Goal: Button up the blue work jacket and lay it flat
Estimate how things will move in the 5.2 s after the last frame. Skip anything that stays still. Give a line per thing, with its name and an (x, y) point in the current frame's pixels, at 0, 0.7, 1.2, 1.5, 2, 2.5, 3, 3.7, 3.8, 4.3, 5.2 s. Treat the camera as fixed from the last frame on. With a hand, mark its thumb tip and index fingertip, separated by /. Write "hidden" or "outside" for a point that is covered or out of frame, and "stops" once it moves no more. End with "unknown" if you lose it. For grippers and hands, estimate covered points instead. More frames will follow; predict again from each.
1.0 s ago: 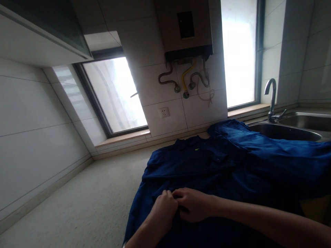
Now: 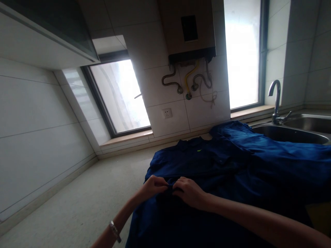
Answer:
left hand: (169, 188)/(169, 189) (170, 190)/(172, 191) (171, 192)/(172, 194) (171, 195)/(172, 198) (168, 193)/(172, 192) (169, 191)/(171, 194) (170, 192)/(173, 197) (171, 190)/(173, 191) (171, 190)/(173, 191) (156, 195)/(161, 179) (156, 196)/(160, 194)
right hand: (174, 195)/(173, 192) (175, 194)/(175, 190) (175, 193)/(175, 192) (176, 195)/(176, 193) (177, 190)/(174, 190) (178, 188)/(173, 187) (180, 189)/(175, 191) (180, 187)/(176, 187) (180, 187)/(176, 188) (172, 205)/(172, 184) (168, 231)/(166, 222)

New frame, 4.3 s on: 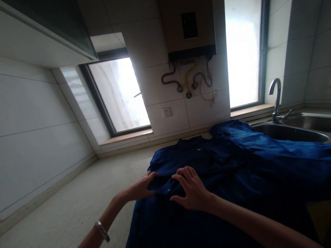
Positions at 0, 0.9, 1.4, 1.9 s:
left hand: (155, 194)/(161, 178) (156, 195)/(160, 193) (163, 191)/(158, 196) (160, 194)/(160, 190)
right hand: (172, 204)/(172, 182) (168, 230)/(166, 221) (166, 222)/(169, 220) unknown

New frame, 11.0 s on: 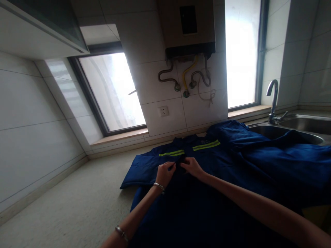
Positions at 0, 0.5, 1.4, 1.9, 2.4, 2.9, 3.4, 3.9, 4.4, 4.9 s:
left hand: (175, 164)/(178, 164) (175, 165)/(178, 165) (177, 169)/(180, 170) (176, 166)/(179, 165) (174, 173)/(183, 166) (181, 177)/(182, 169) (178, 173)/(179, 172) (177, 176)/(178, 175) (175, 168)/(177, 167) (169, 160)/(172, 158)
right hand: (180, 164)/(180, 165) (180, 166)/(180, 167) (182, 168)/(184, 161) (185, 165)/(183, 153) (187, 164)/(180, 162) (188, 165)/(182, 165) (184, 171)/(180, 169) (183, 175)/(181, 173) (182, 169)/(176, 164) (183, 159)/(183, 158)

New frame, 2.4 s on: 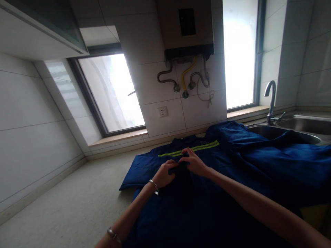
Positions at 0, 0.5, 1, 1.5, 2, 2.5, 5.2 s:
left hand: (172, 174)/(182, 167) (179, 178)/(180, 169) (177, 173)/(178, 172) (176, 176)/(177, 176) (174, 168)/(176, 167) (168, 161)/(170, 158) (152, 171)/(150, 163)
right hand: (186, 164)/(179, 162) (187, 165)/(180, 166) (183, 171)/(179, 170) (182, 176)/(180, 174) (180, 170)/(175, 164) (182, 159)/(181, 159) (181, 231)/(164, 229)

